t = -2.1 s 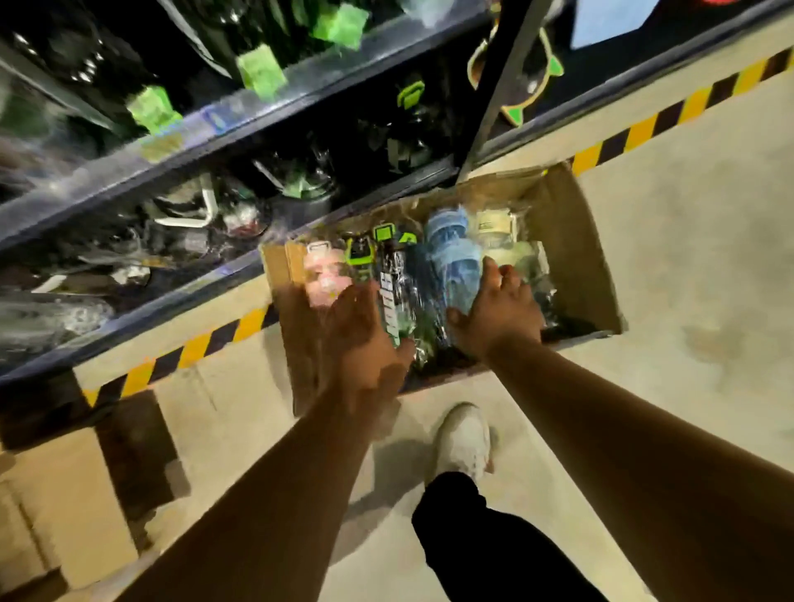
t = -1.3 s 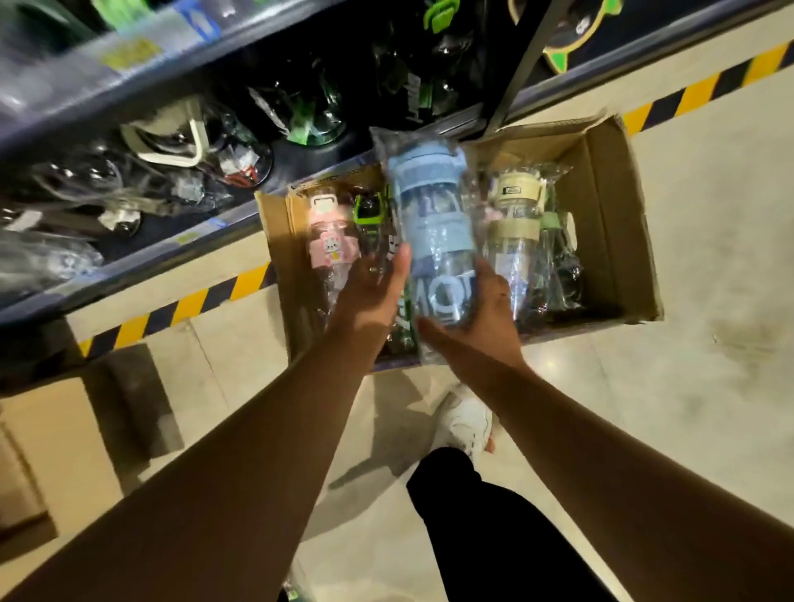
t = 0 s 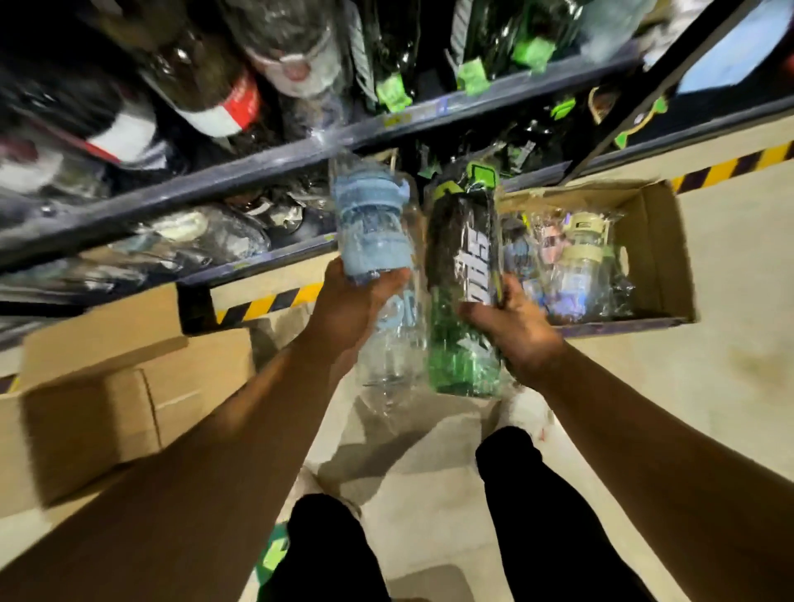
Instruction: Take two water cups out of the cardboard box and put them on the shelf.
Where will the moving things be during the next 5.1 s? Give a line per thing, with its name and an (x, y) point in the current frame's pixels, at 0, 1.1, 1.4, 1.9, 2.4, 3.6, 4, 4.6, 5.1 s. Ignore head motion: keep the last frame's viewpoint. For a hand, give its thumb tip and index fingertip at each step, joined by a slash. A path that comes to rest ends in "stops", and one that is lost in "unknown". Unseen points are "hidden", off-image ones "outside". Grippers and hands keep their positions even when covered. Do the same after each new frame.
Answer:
light blue water bottle: (378, 279) hidden hidden outside outside outside outside outside outside
black and green sports bottle: (464, 283) hidden hidden outside outside outside outside outside outside

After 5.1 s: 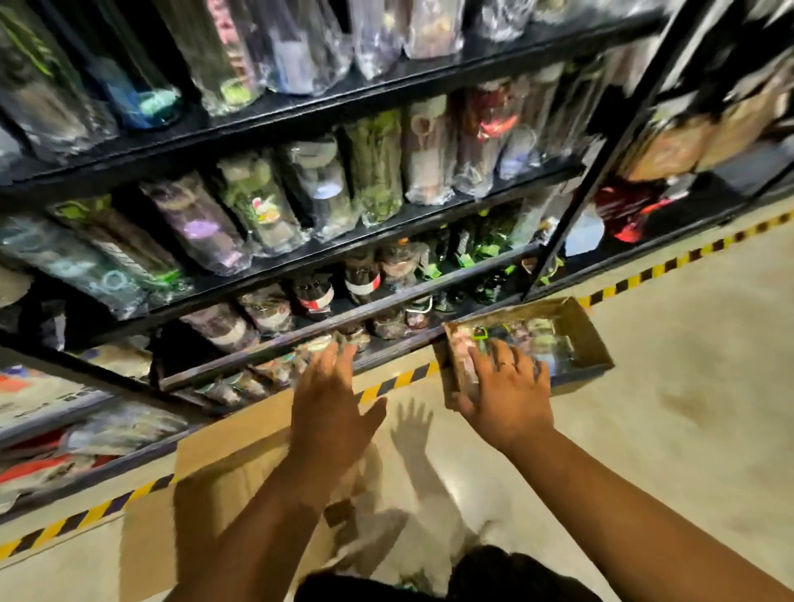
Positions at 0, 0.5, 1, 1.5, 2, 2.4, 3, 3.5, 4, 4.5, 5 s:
clear bottle with dark grey lid: (510, 353) (510, 353) (510, 353) (510, 353) (511, 347) (512, 341) (506, 341) (526, 237) (468, 317) (170, 546) (38, 472)
clear bottle with beige lid: (546, 345) (546, 345) (546, 345) (546, 345) (546, 345) (544, 345) (542, 340) (560, 266) (484, 289) (276, 429) (183, 385)
left hand: (384, 401)/(347, 354) (548, 357)/(521, 311) (525, 327)/(512, 305) (498, 366)/(482, 347) (504, 356)/(487, 347) (523, 337)/(506, 339) (517, 336)/(501, 335) (565, 220)/(512, 243) (500, 289)/(432, 288) (192, 497)/(99, 504) (57, 437)/outside
right hand: (454, 388)/(474, 339) (612, 368)/(629, 334) (577, 326)/(591, 317) (512, 360)/(526, 345) (506, 363)/(517, 356) (537, 347)/(549, 343) (532, 343)/(542, 342) (563, 276)/(558, 267) (512, 321)/(486, 275) (274, 516)/(254, 446) (151, 451)/(157, 381)

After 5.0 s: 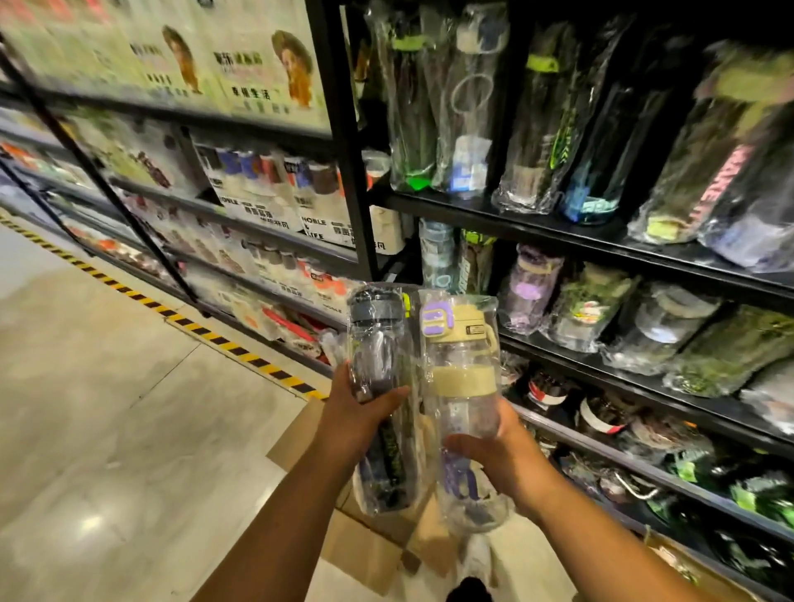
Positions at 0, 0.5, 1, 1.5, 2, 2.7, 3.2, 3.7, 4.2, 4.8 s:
clear bottle with dark grey lid: (383, 400) (371, 279) (296, 67) outside outside outside outside outside outside outside
clear bottle with beige lid: (465, 410) (439, 306) (406, 105) outside outside outside outside outside outside outside
left hand: (408, 391)/(372, 359) (400, 291)/(362, 272) (330, 62)/(314, 40) outside outside outside outside outside outside outside
right hand: (437, 448)/(457, 395) (422, 334)/(433, 307) (373, 148)/(419, 85) outside outside outside outside outside outside outside

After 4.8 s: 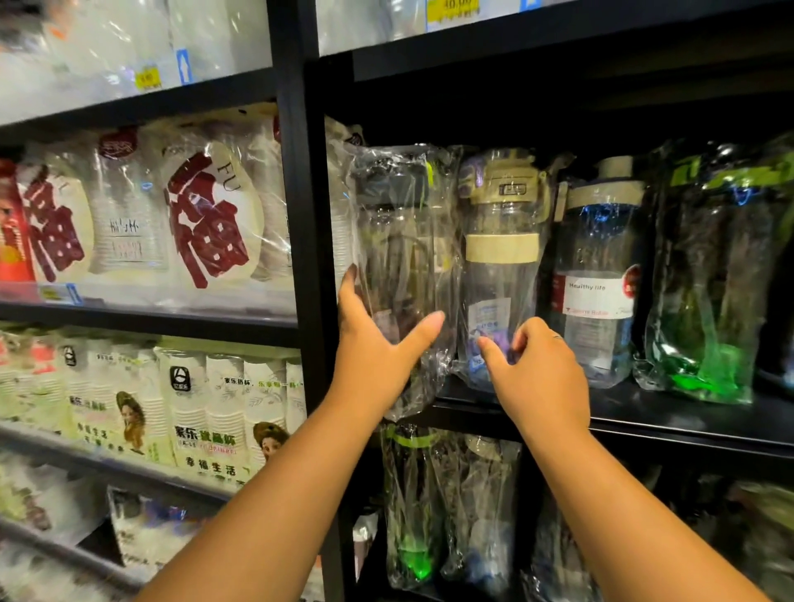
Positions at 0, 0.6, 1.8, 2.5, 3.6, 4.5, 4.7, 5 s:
clear bottle with dark grey lid: (399, 279) (410, 272) (409, 268) (423, 340) hidden hidden hidden hidden
clear bottle with beige lid: (501, 269) (501, 269) (496, 267) (512, 336) hidden hidden hidden hidden
left hand: (438, 319)/(354, 264) (441, 335)/(365, 286) (438, 333)/(371, 294) outside unknown
right hand: (484, 334)/(519, 355) (484, 336)/(518, 356) (487, 333)/(516, 352) outside unknown

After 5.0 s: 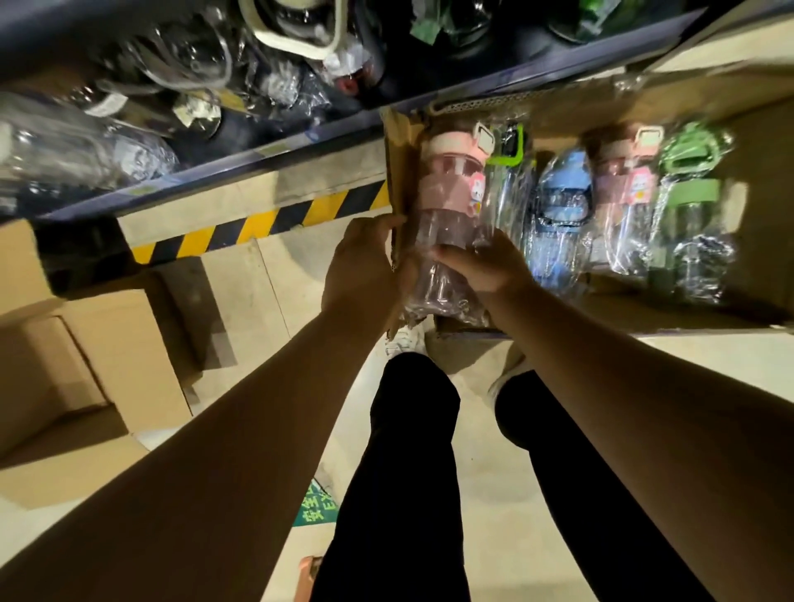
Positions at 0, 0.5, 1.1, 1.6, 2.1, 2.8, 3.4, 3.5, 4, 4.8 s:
pink bottle with bunny sticker: (449, 217) (413, 222) (362, 233) hidden hidden hidden hidden hidden hidden hidden
left hand: (423, 241)/(402, 215) (435, 221)/(415, 188) (391, 209)/(349, 194) unknown
right hand: (431, 254)/(448, 254) (511, 193)/(468, 226) (470, 226)/(520, 207) unknown

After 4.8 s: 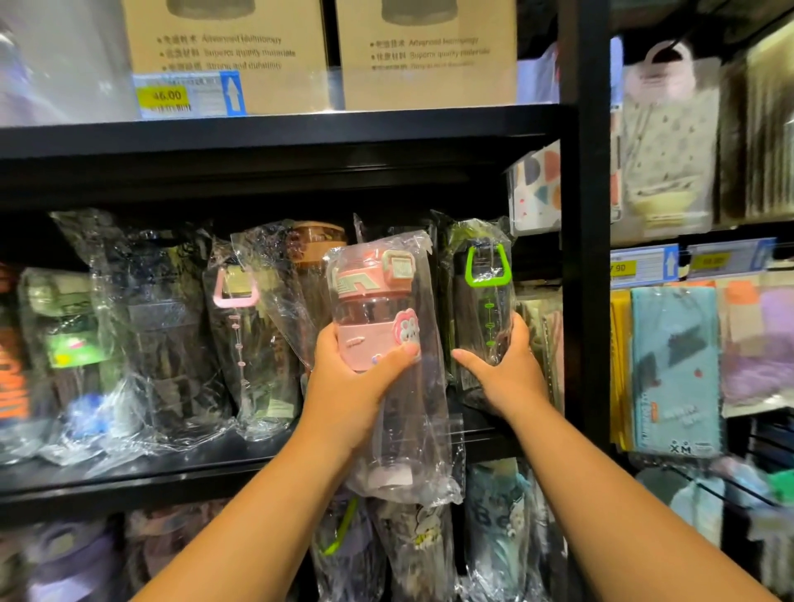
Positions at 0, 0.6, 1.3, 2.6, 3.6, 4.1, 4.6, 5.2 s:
pink bottle with bunny sticker: (387, 366) (412, 339) (416, 332) (415, 328) hidden hidden hidden hidden
left hand: (420, 353)/(373, 324) (456, 329)/(373, 300) (449, 382)/(379, 338) (436, 392)/(380, 344) outside outside outside outside
right hand: (454, 348)/(517, 309) (501, 343)/(520, 317) (496, 348)/(515, 320) (477, 393)/(511, 341) outside outside outside outside

